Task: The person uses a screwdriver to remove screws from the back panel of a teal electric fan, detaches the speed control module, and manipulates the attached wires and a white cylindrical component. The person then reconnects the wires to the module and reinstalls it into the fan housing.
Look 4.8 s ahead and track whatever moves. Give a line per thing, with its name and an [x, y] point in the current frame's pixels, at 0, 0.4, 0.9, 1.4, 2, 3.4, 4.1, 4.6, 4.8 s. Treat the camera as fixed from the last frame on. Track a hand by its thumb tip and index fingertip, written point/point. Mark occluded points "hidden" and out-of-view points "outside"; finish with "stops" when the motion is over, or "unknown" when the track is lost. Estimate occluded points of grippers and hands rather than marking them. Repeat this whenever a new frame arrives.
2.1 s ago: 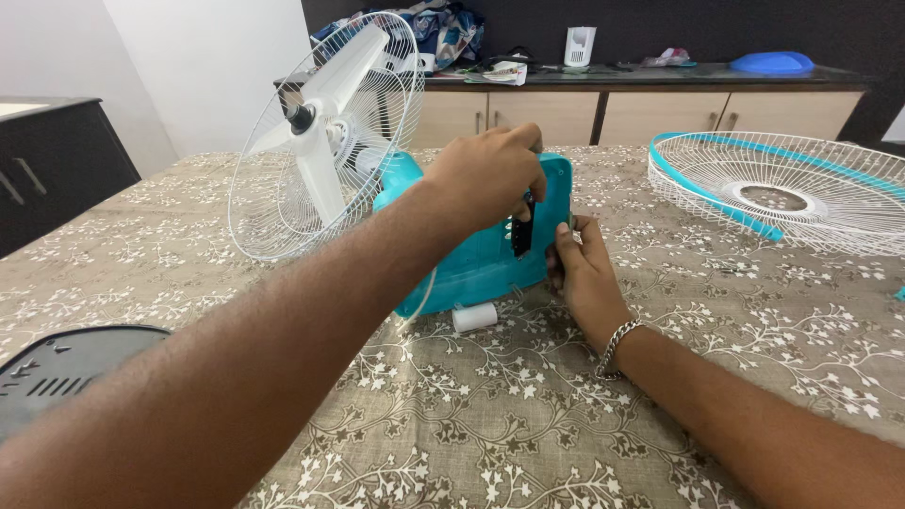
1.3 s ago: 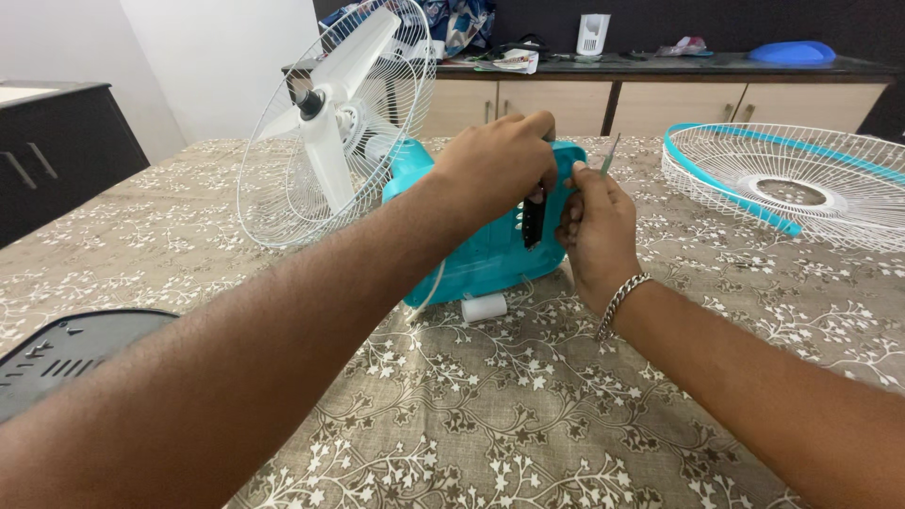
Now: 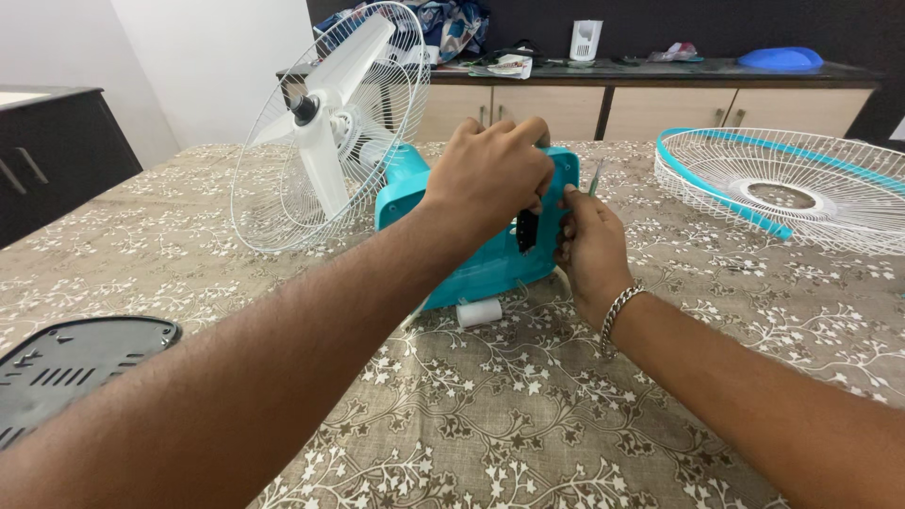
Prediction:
green-handled screwdriver: [593, 188] [585, 192] [616, 165] [602, 160] [590, 214] [566, 207] [491, 221] [390, 265] [388, 274]
left hand: [533, 212]/[524, 199] [536, 211]/[537, 201] [529, 205]/[514, 192] [527, 191]/[519, 183] [529, 195]/[528, 180] [495, 207]/[509, 139] [407, 246]/[415, 232] [281, 298]/[289, 289] [125, 318]/[121, 318]
right hand: [570, 190]/[563, 211] [565, 193]/[558, 212] [609, 148]/[579, 154] [589, 153]/[568, 171] [550, 202]/[543, 213] [541, 217]/[544, 196] [430, 240]/[438, 242] [342, 323]/[360, 301] [341, 321]/[358, 311]

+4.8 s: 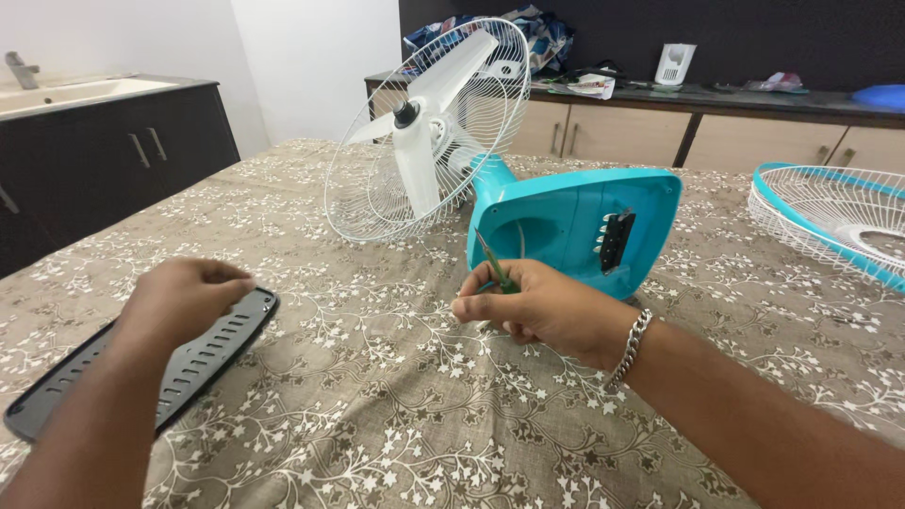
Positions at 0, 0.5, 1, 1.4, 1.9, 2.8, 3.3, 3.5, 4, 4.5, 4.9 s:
green-handled screwdriver: [498, 271] [541, 255] [704, 235] [689, 315] [663, 322] [646, 314] [650, 310] [646, 303] [637, 283] [647, 313] [648, 311]
left hand: [251, 286]/[245, 287] [228, 310]/[232, 309] [362, 176]/[352, 181] [643, 280]/[612, 244] [606, 268]/[597, 248] [600, 280]/[602, 253] [600, 281]/[607, 248] [599, 280]/[604, 246] [591, 280]/[601, 243] [657, 202]/[638, 188] [652, 232]/[650, 155]
right hand: [454, 309]/[463, 303] [506, 277]/[516, 287] [702, 235]/[656, 215] [683, 298]/[656, 282] [668, 302]/[627, 310] [649, 297]/[615, 306] [651, 298]/[623, 304] [652, 297]/[614, 300] [643, 298]/[639, 291] [651, 289]/[625, 301] [642, 289]/[631, 304]

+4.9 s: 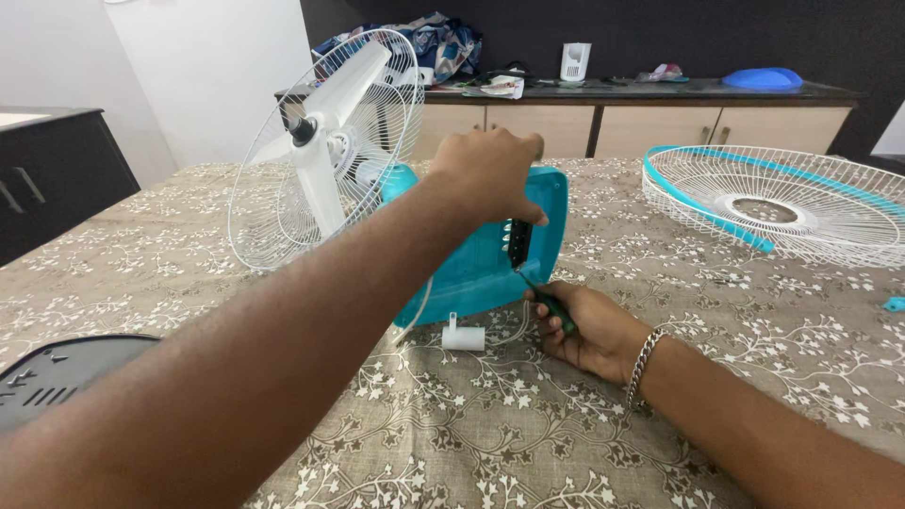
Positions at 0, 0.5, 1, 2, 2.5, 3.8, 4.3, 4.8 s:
green-handled screwdriver: [550, 304] [552, 303] [550, 303] [549, 285] [545, 311] [536, 286] [544, 317] [543, 276]
left hand: [538, 229]/[529, 156] [531, 231]/[513, 179] stops
right hand: [543, 284]/[534, 299] [542, 285]/[537, 297] [542, 286]/[537, 300] [546, 287]/[541, 283] [531, 284]/[517, 289] [526, 290]/[528, 291] [521, 289]/[518, 294] [530, 277]/[530, 280]

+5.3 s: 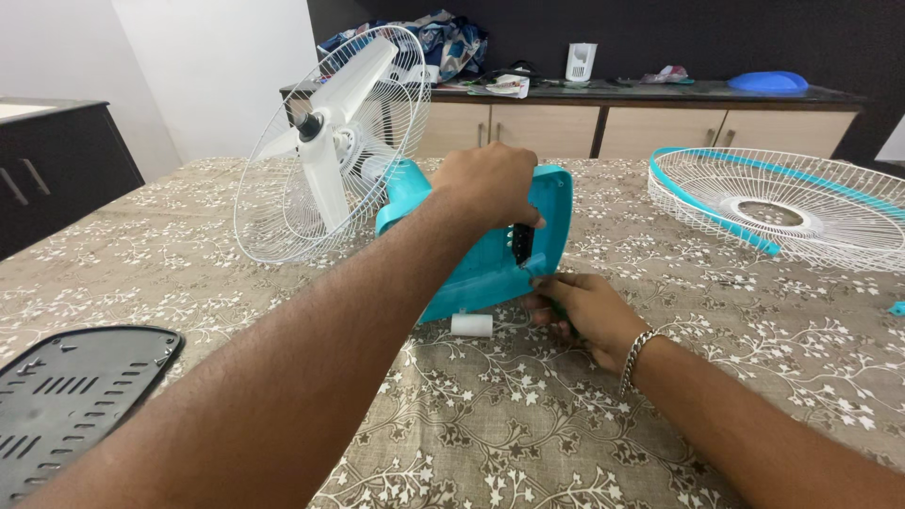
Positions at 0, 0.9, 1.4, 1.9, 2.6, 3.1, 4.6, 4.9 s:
green-handled screwdriver: [553, 307] [551, 309] [552, 312] [546, 300] [559, 312] [552, 324] [575, 274] [567, 300]
right hand: [540, 282]/[528, 292] [541, 283]/[524, 295] [535, 283]/[524, 292] [538, 278]/[527, 289] [542, 285]/[534, 286] [539, 305]/[543, 279] [541, 273]/[534, 287] [534, 266]/[523, 288]

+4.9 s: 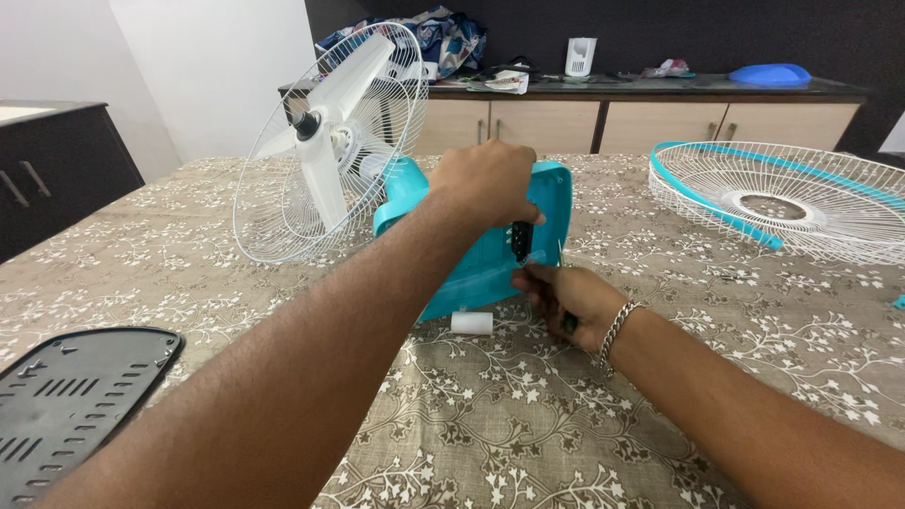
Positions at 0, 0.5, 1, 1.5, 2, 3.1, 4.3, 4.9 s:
green-handled screwdriver: [566, 297] [565, 296] [557, 271] [565, 301] [562, 306] [563, 266] [570, 302] [551, 326]
small metal screw: hidden hidden hidden hidden hidden [523, 271] hidden [497, 296]
left hand: [536, 227]/[517, 180] [535, 228]/[518, 180] [534, 227]/[517, 181] [535, 227]/[518, 179] [538, 228]/[518, 178] [518, 281]/[516, 267] [509, 286]/[506, 276] [488, 305]/[487, 295]
right hand: [532, 263]/[521, 285] [527, 266]/[526, 280] [523, 271]/[525, 283] [531, 261]/[521, 283] [530, 259]/[522, 271] [528, 274]/[536, 268] [535, 271]/[535, 279] [510, 291]/[499, 308]

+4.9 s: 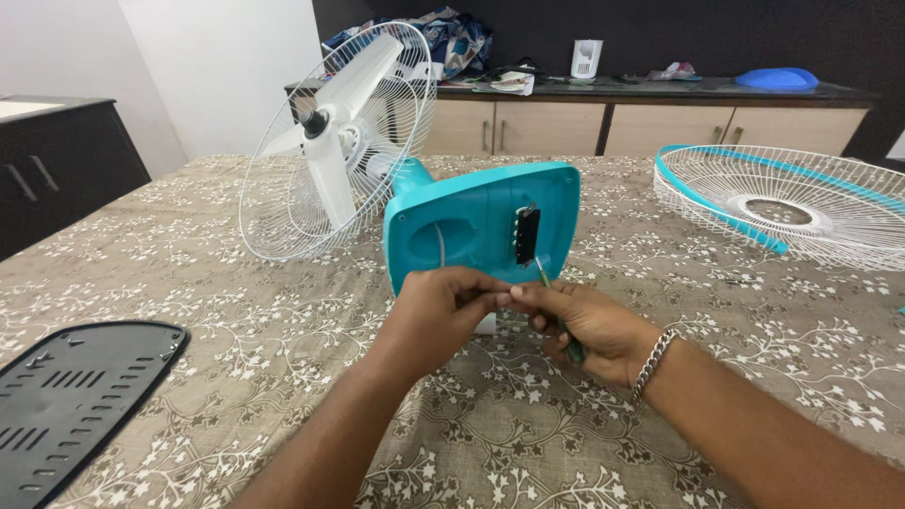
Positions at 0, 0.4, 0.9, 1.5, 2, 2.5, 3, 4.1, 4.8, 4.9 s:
green-handled screwdriver: [563, 324] [518, 322] [523, 326] [580, 297] [581, 275] [556, 232] [549, 235] [627, 260] [658, 312] [658, 312]
black speed switch module with white buttons: [525, 236] [525, 236] [525, 236] [525, 236] [525, 236] [528, 231] [527, 232] [529, 295] [521, 296] [519, 297]
small metal screw: [509, 293] [344, 317] [184, 341] [185, 339] hidden hidden hidden hidden hidden hidden
left hand: [501, 302]/[500, 292] [268, 327]/[263, 328] [167, 337]/[162, 337] [195, 357]/[176, 348] [175, 342]/[165, 348] [376, 225]/[377, 231] [525, 266]/[507, 232] [524, 323]/[523, 274] [524, 322]/[507, 268] [521, 323]/[504, 265]
right hand: [522, 288]/[511, 305] [481, 305]/[477, 312] [491, 299]/[489, 316] [544, 274]/[549, 290] [550, 272]/[544, 281] [509, 253]/[540, 219] [520, 260]/[546, 224] [600, 264]/[605, 259] [542, 322]/[536, 276] [540, 325]/[533, 282]

